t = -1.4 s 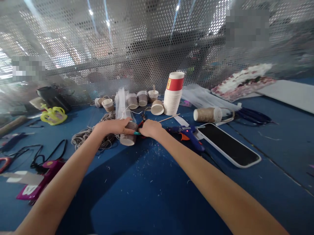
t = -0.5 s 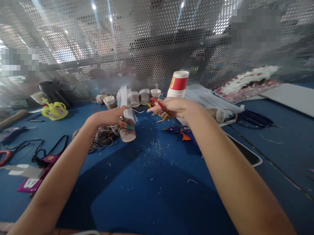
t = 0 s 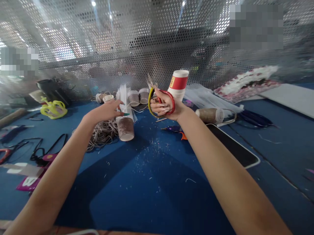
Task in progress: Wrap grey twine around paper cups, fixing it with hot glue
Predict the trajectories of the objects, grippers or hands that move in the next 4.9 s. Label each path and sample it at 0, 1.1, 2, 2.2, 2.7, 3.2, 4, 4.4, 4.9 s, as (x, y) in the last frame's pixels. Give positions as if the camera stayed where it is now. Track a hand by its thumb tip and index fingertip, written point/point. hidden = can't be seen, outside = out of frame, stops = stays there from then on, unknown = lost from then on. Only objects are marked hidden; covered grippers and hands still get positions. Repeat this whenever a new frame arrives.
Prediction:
red and yellow scissors: (158, 99) (140, 123) (145, 121) (145, 120) (143, 120) (141, 120) (143, 120) (147, 123) (136, 126)
left hand: (129, 113)/(130, 105) (128, 109)/(127, 110) (130, 117)/(135, 112) (131, 116)/(135, 111) (128, 115)/(133, 109) (127, 108)/(133, 105) stops
right hand: (158, 85)/(162, 102) (133, 108)/(143, 126) (140, 108)/(149, 127) (141, 107)/(148, 125) (141, 107)/(146, 124) (140, 109)/(143, 121) (141, 109)/(146, 124) (143, 123)/(152, 129) (142, 124)/(146, 123)

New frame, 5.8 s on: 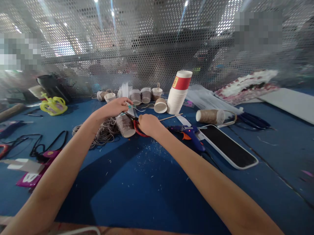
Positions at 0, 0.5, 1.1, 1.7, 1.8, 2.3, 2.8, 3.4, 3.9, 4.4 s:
grey twine-wrapped paper cup: (126, 126) (135, 119) (147, 123) (144, 123) (144, 123) (143, 125) (147, 123) (148, 125) (147, 128) (145, 128)
red and yellow scissors: (137, 125) (148, 122) (156, 127) (173, 122) (173, 123) (161, 130) (154, 134) (150, 139) (149, 145) (150, 150)
left hand: (134, 109)/(139, 106) (140, 106)/(136, 100) (150, 113)/(147, 119) (145, 107)/(142, 118) (146, 107)/(143, 118) (145, 106)/(141, 118) (147, 114)/(146, 122) (146, 123)/(146, 128) (146, 127)/(144, 132) (143, 137)/(147, 115)
right hand: (143, 122)/(145, 122) (154, 117)/(158, 116) (161, 124)/(166, 122) (167, 113)/(174, 127) (168, 111)/(172, 131) (159, 118)/(162, 137) (153, 119)/(154, 138) (149, 129)/(153, 143) (147, 134)/(152, 151) (149, 141)/(152, 156)

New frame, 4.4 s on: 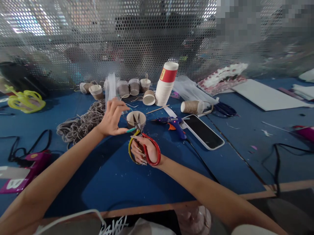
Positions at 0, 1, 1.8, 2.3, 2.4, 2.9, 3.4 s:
grey twine-wrapped paper cup: (136, 122) (134, 124) (134, 128) (135, 128) (135, 128) (135, 128) (135, 126)
red and yellow scissors: (142, 142) (151, 141) (153, 140) (154, 141) (154, 142) (157, 139) (154, 137)
left hand: (134, 131)/(136, 109) (143, 132)/(151, 113) (144, 136)/(147, 127) (145, 135)/(148, 127) (146, 136)/(148, 127) (143, 134)/(150, 120) (145, 131)/(143, 112)
right hand: (140, 134)/(144, 147) (151, 138)/(157, 149) (158, 133)/(158, 149) (156, 133)/(161, 149) (155, 136)/(160, 150) (164, 127)/(160, 148) (166, 121)/(156, 146)

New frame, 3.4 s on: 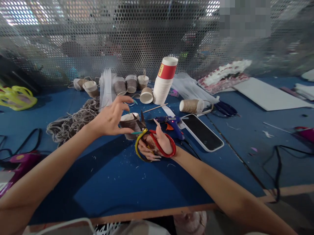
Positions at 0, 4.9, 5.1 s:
grey twine-wrapped paper cup: (130, 125) (113, 98) (114, 102)
red and yellow scissors: (149, 137) (138, 108) (136, 105)
left hand: (140, 131)/(138, 110) (109, 88)/(114, 77) (100, 84)/(117, 76)
right hand: (163, 120)/(151, 146) (151, 81)/(139, 117) (147, 82)/(138, 113)

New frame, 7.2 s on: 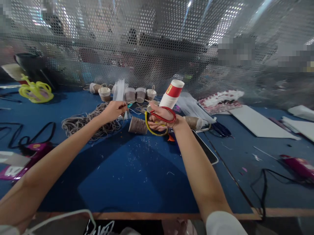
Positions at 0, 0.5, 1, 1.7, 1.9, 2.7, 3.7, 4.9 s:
grey twine-wrapped paper cup: (138, 126) (138, 125) (135, 124) (134, 126) (132, 127) (133, 127) (135, 123) (133, 97)
red and yellow scissors: (156, 118) (151, 122) (142, 123) (139, 122) (136, 123) (135, 122) (143, 115) (149, 122)
left hand: (133, 107)/(132, 111) (134, 107)/(133, 108) (137, 107)/(138, 109) (135, 105)/(136, 106) (135, 106)/(137, 108) (131, 106)/(133, 109) (137, 127)/(133, 119) (139, 109)/(133, 87)
right hand: (153, 100)/(160, 120) (155, 121)/(157, 120) (149, 121)/(151, 116) (145, 119)/(147, 114) (142, 121)/(144, 114) (141, 120)/(143, 117) (147, 111)/(151, 112) (148, 100)/(143, 101)

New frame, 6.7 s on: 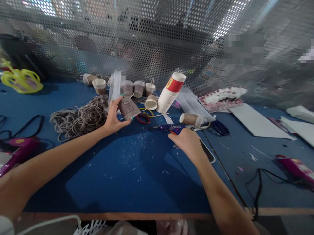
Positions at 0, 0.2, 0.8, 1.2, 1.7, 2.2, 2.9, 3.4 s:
grey twine-wrapped paper cup: (129, 108) (130, 110) (134, 117) stops
blue hot glue gun: (176, 129) (177, 121) (166, 127) (166, 127) (167, 127) (169, 127) (173, 126) (174, 124)
left hand: (137, 118)/(128, 96) (138, 120)/(131, 98) (141, 127)/(139, 104) (141, 127)/(138, 105) (141, 127)/(139, 105) (140, 127)/(138, 105) (139, 126)/(136, 104) (138, 126)/(136, 104)
right hand: (176, 133)/(179, 135) (173, 126)/(187, 125) (167, 134)/(180, 131) (166, 134)/(178, 131) (167, 135)/(179, 131) (169, 134)/(180, 131) (171, 133)/(181, 128) (172, 131)/(183, 127)

